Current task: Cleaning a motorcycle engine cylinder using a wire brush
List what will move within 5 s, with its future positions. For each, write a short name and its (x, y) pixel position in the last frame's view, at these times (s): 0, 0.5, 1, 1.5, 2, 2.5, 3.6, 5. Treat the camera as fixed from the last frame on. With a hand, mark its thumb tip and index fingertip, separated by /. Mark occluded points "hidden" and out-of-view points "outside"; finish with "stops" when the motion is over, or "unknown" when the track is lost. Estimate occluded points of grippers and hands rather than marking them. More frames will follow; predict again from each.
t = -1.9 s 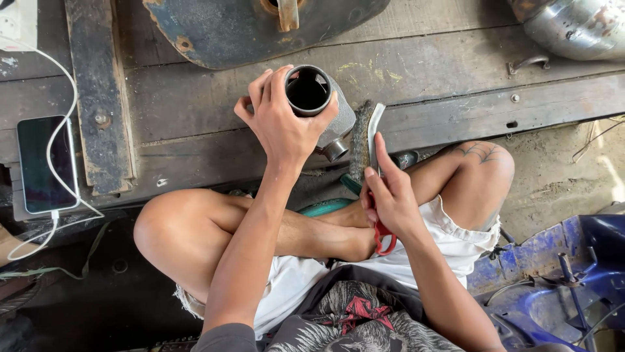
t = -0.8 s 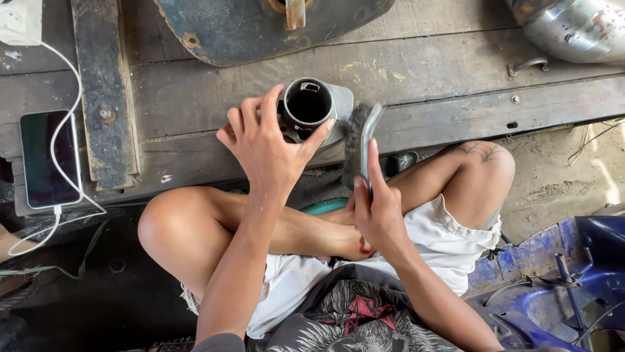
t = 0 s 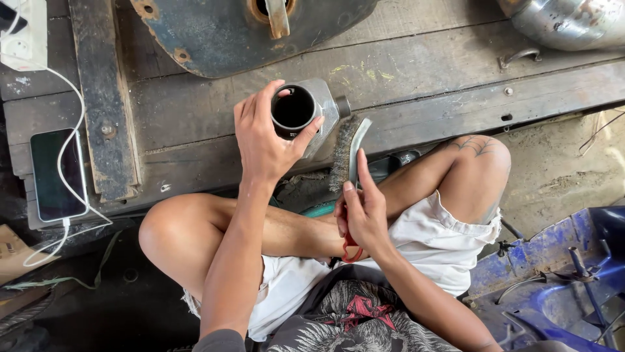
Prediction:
wire brush with red handle: (350, 178) (349, 157) (348, 166) (347, 183) (344, 189) (344, 192) (344, 159) (342, 179)
left hand: (322, 118)/(283, 83) (315, 119)/(273, 106) (315, 120)/(285, 96) (314, 118)/(285, 94) (313, 118)/(287, 94) stops
right hand: (349, 186)/(359, 151) (350, 170)/(355, 130) (347, 179)/(350, 139) (348, 195)/(347, 156) (345, 203)/(348, 162) (346, 202)/(347, 161) (345, 168)/(350, 129) (347, 185)/(347, 150)

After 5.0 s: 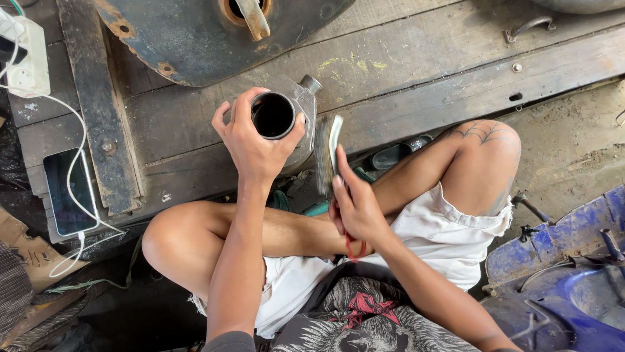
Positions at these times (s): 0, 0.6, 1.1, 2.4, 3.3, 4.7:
wire brush with red handle: (334, 178) (335, 144) (333, 156) (327, 208) (329, 178) (332, 169)
left hand: (299, 115)/(266, 94) (298, 117)/(267, 93) (298, 117)/(265, 92) (299, 113)/(264, 92) (298, 109)/(263, 92) (293, 122)/(247, 118)
right hand: (339, 184)/(337, 147) (334, 149)/(335, 115) (338, 163)/(337, 128) (327, 219)/(329, 178) (326, 182)/(338, 145) (331, 174)/(335, 133)

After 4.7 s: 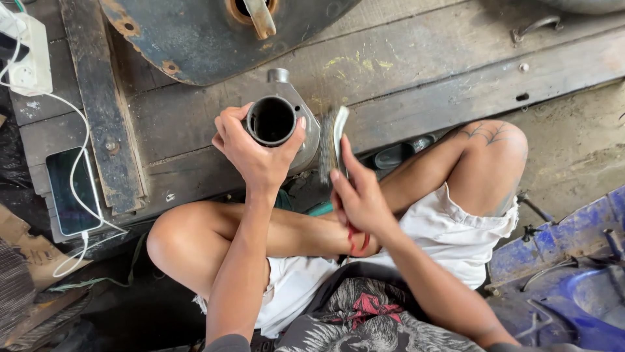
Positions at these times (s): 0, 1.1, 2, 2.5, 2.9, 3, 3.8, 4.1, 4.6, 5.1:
wire brush with red handle: (338, 170) (341, 185) (333, 201) (340, 155) (334, 187) (337, 163) (333, 183) (337, 157) (338, 146) (336, 146)
left hand: (299, 124)/(254, 118) (296, 120)/(253, 116) (295, 120)/(253, 115) (305, 121)/(262, 99) (304, 119)/(262, 100) (304, 117)/(262, 99) (300, 108)/(256, 94) (299, 109)/(257, 96) (297, 109)/(255, 97) (291, 121)/(247, 119)
right hand: (337, 176)/(342, 135) (342, 191)/(342, 149) (329, 211)/(338, 168) (338, 160)/(346, 123) (331, 192)/(341, 151) (334, 169)/(343, 130) (327, 189)/(339, 148) (332, 162)/(344, 120) (332, 150)/(344, 113) (332, 153)/(341, 113)

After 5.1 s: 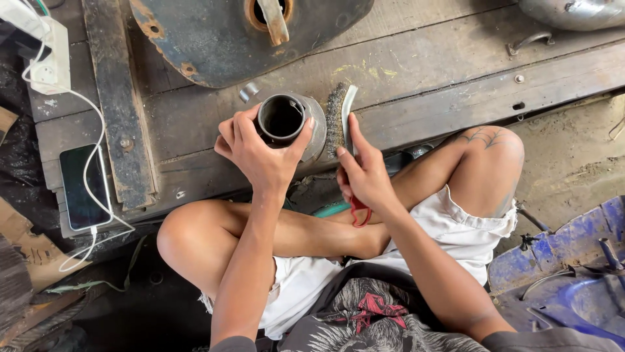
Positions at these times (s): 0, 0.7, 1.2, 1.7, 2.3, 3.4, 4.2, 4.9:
wire brush with red handle: (346, 146) (342, 178) (342, 162) (343, 179) (340, 125) (344, 137) (345, 165) (339, 186)
right hand: (341, 152)/(351, 114) (341, 186)/(350, 144) (339, 170)/(348, 133) (339, 190)/(349, 147) (338, 127)/(336, 96) (342, 141)/(345, 107) (338, 179)/(348, 138) (338, 197)/(347, 154)

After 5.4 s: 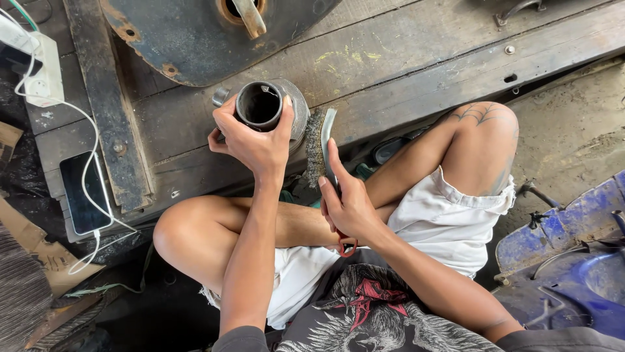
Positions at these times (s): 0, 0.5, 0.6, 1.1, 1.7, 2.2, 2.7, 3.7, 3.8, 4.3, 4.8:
wire brush with red handle: (325, 172) (328, 159) (327, 143) (330, 141) (329, 144) (331, 120) (333, 153) (330, 151) (329, 165) (329, 141) (326, 114)
right hand: (325, 184)/(328, 141) (327, 169)/(330, 127) (326, 152)/(329, 112) (330, 147)/(331, 109) (331, 156)/(330, 113) (335, 128)/(323, 91) (336, 164)/(333, 121) (329, 162)/(332, 121) (330, 176)/(332, 135) (329, 152)/(332, 113) (326, 116)/(324, 84)

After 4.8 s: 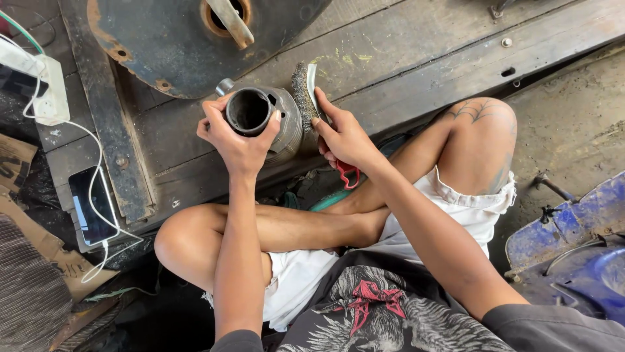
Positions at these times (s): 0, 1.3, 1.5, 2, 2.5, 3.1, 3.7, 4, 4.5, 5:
grey metal engine cylinder: (258, 116) (258, 115) (259, 115) (264, 128) (262, 124) (262, 124) (259, 121) (260, 121) (262, 120) (268, 120)
wire brush with red handle: (316, 119) (319, 161) (319, 149) (325, 151) (328, 164) (326, 148) (326, 163) (327, 168) (326, 156) (328, 146)
left hand: (278, 112)/(233, 115) (277, 108)/(234, 111) (276, 109)/(233, 114) (282, 117)/(239, 123) (282, 115)/(248, 104) (282, 115)/(246, 103) (278, 111)/(243, 102) (282, 111)/(245, 103) (282, 112)/(247, 103) (287, 112)/(250, 99)
right hand: (316, 122)/(313, 90) (317, 170)/(323, 133) (318, 155)/(323, 121) (327, 158)/(327, 124) (325, 170)/(332, 135) (321, 153)/(331, 116) (324, 167)/(327, 133) (326, 173)/(328, 136) (325, 162)/(328, 125) (328, 155)/(330, 119)

